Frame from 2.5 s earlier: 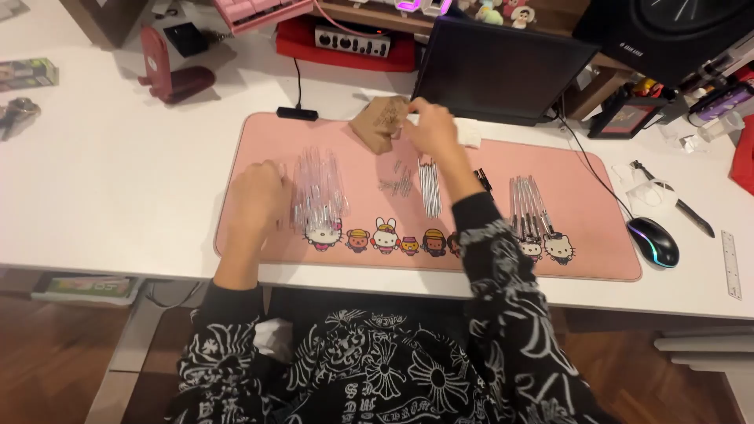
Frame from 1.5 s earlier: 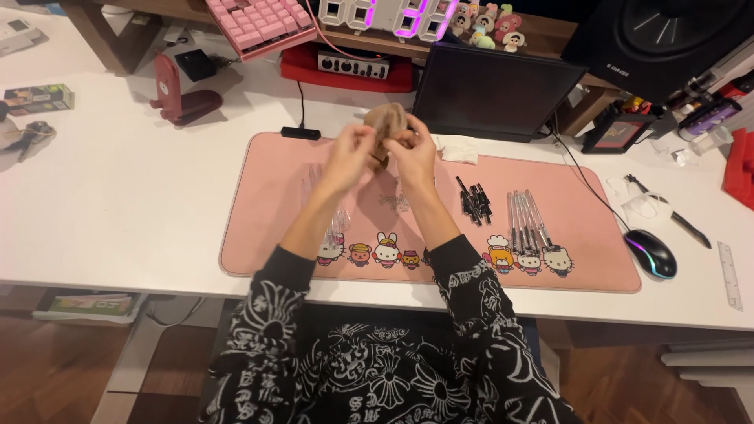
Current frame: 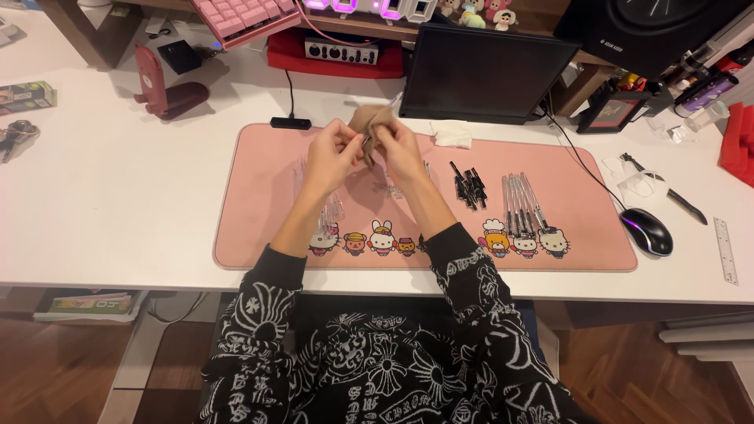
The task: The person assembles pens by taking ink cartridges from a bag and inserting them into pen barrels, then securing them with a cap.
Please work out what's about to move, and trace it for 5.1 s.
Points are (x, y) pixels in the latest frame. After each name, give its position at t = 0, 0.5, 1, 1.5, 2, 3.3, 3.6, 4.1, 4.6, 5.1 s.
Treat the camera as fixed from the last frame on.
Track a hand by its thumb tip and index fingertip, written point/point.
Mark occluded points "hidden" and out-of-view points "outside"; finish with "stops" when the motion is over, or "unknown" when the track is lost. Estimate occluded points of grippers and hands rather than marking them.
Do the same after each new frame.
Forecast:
brown cloth: (371, 124) (380, 120) (373, 120) (376, 117) (370, 119) (384, 122) stops
clear pen barrel: (379, 118) (381, 131) (382, 117) (388, 114) (382, 114) (376, 126) (377, 126) (375, 125) (373, 124) (361, 117)
left hand: (361, 140)/(360, 139) (374, 145)/(368, 143) (370, 144)/(363, 138) (361, 128)/(371, 145) (369, 141)/(359, 142) (364, 136)/(358, 137) (361, 137)/(357, 140) (354, 132)/(351, 136) (353, 130)/(351, 135) (361, 124)/(352, 109)
right hand: (375, 126)/(371, 118) (397, 112)/(392, 106) (372, 125)/(372, 118) (387, 115)/(384, 105) (372, 122)/(370, 115) (403, 111)/(398, 105) (407, 111)/(405, 107) (408, 110)/(409, 102) (410, 109)/(410, 101) (400, 109)/(397, 104)

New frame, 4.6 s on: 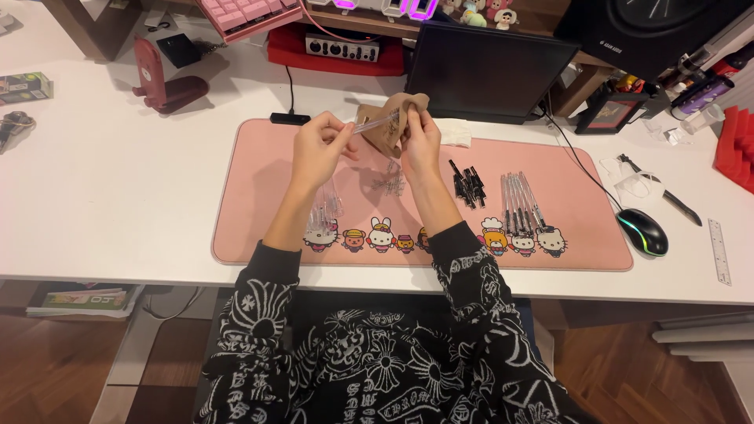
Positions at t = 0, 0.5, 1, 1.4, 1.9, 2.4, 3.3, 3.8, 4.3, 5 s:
clear pen barrel: (373, 122) (362, 115) (346, 106) (380, 123) stops
left hand: (354, 128)/(352, 133) (363, 122)/(354, 106) (351, 117)/(352, 119) (373, 134)/(364, 134) (372, 141)/(372, 144) (370, 141)/(374, 142) (372, 145)/(371, 141) (369, 143)/(368, 139) (370, 144)/(370, 141) (369, 142)/(372, 144)
right hand: (411, 108)/(411, 100) (401, 107)/(398, 102) (392, 109)/(388, 104) (382, 113)/(377, 108) (391, 107)/(387, 102) (392, 110)/(388, 101) (390, 108)/(386, 101) (377, 116)/(384, 102) (378, 113)/(384, 104) (390, 110)/(387, 106)

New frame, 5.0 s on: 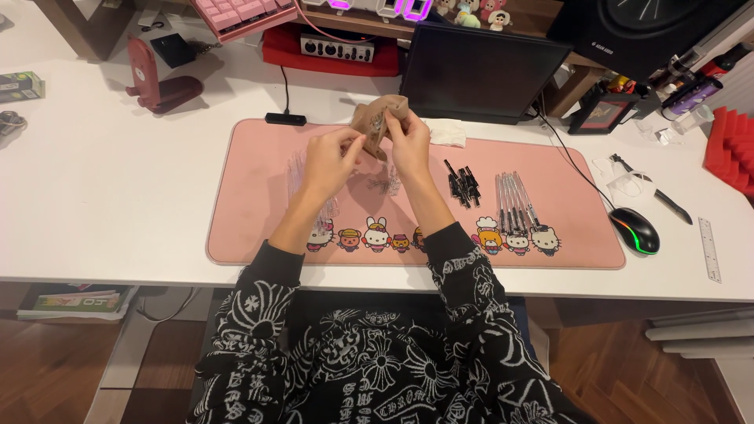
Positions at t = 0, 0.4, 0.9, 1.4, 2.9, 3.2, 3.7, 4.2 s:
clear pen barrel: (375, 125) (371, 126) (371, 126) (371, 124) (338, 122) (367, 129) (379, 120) (379, 115)
left hand: (365, 142)/(367, 144) (360, 138)/(361, 136) (360, 138)/(360, 137) (362, 138)/(363, 140) (336, 110)/(343, 113) (361, 127)/(363, 133) (362, 134)/(367, 145) (363, 141)/(356, 133)
right hand: (385, 110)/(382, 106) (377, 114)/(378, 106) (380, 111)/(379, 106) (382, 112)/(383, 108) (380, 110)/(382, 106) (366, 116)/(366, 110) (387, 106)/(385, 98) (366, 119)/(367, 113)

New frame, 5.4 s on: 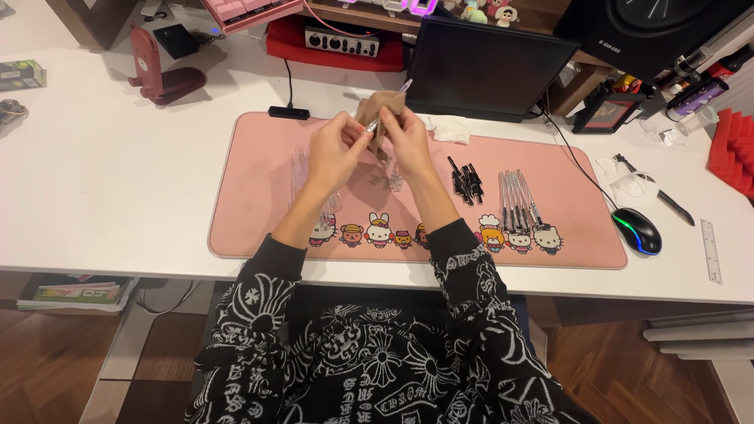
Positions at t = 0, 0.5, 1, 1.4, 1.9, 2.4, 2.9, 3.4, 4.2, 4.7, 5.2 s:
clear pen barrel: (389, 107) (389, 118) (385, 101) (392, 113) (388, 119) (391, 120) (371, 110) (351, 80) (361, 91) (359, 93) (355, 127)
left hand: (371, 135)/(364, 132) (374, 135)/(369, 134) (369, 133)/(361, 129) (376, 140)/(368, 136) (371, 142)/(365, 139) (371, 139)/(364, 135) (340, 109)/(344, 120) (317, 94)/(320, 102) (325, 97)/(328, 102) (325, 99)/(327, 102) (320, 92)/(327, 97)
right hand: (381, 108)/(378, 106) (401, 100)/(397, 96) (371, 115)/(369, 112) (396, 102)/(392, 98) (406, 102)/(401, 99) (415, 102)/(415, 98) (398, 95)/(400, 85) (393, 96)/(390, 88) (378, 181)/(381, 177) (380, 169)/(382, 164) (404, 128)/(398, 108)

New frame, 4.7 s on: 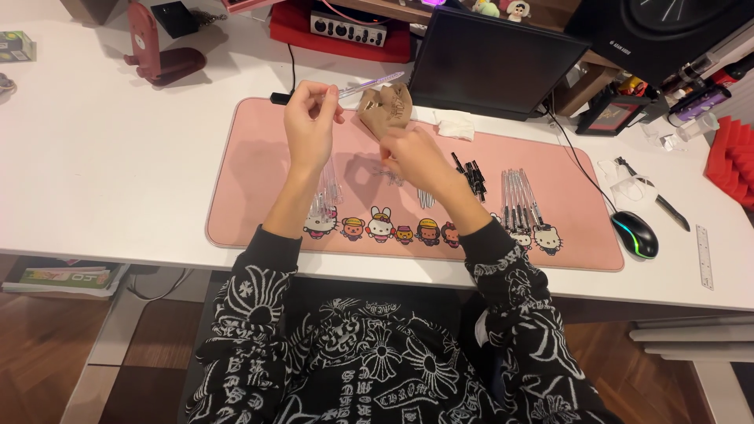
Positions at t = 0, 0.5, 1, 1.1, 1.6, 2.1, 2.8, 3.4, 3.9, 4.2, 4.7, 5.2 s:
clear pen barrel: (369, 85) (363, 119) (342, 131) (341, 126) (353, 126) (346, 111) (352, 114) (353, 113) (360, 117) (359, 117) (355, 115) (352, 113)
small metal spring: hidden hidden (411, 119) (413, 119) (419, 117) (411, 120) (400, 124) (400, 124) (402, 124) (401, 120) (395, 116) (391, 114)
left hand: (334, 89)/(336, 92) (329, 82)/(335, 87) (340, 88)/(345, 94) (342, 90)/(341, 96) (358, 107)/(364, 98) (370, 110)/(379, 106) (377, 114)/(377, 112) (377, 113)/(377, 111) (382, 114)/(390, 117) (380, 115)/(388, 113) (373, 109)/(382, 106) (371, 109)/(380, 104)
right hand: (384, 163)/(387, 159) (411, 123)/(407, 102) (419, 120)/(419, 105) (421, 117)/(419, 109) (426, 115)/(425, 111) (411, 122)/(411, 121) (404, 125)/(403, 118) (403, 126)/(402, 120) (407, 125)/(406, 117) (407, 122)/(405, 113) (401, 127)/(402, 109) (395, 131)/(401, 105)

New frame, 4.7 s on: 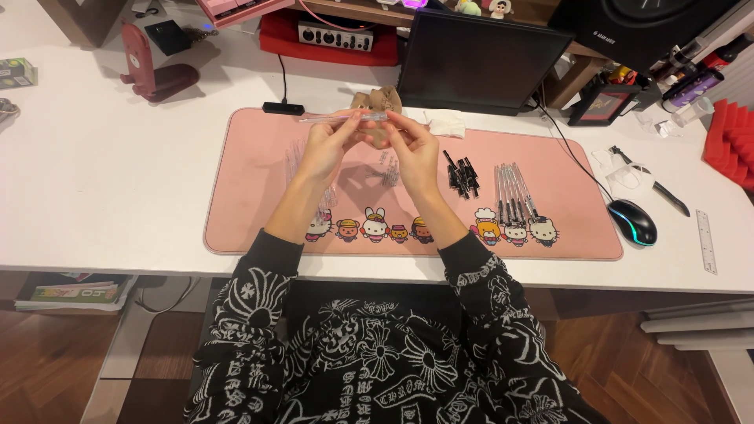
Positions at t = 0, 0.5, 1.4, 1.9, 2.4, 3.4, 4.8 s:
clear pen barrel: (342, 118) (339, 117) (349, 125) (388, 115) (403, 135) (395, 216) (397, 217)
left hand: (359, 112)/(368, 108) (356, 111)/(365, 106) (370, 120)/(378, 116) (359, 114)/(366, 112) (388, 147)/(393, 151) (393, 226)/(386, 216) (395, 137)/(393, 140)
right hand: (387, 127)/(387, 110) (382, 132)/(386, 106) (390, 123)/(391, 112) (427, 110)/(426, 100) (426, 111)/(423, 100) (428, 166)/(429, 168) (395, 110)/(393, 107)

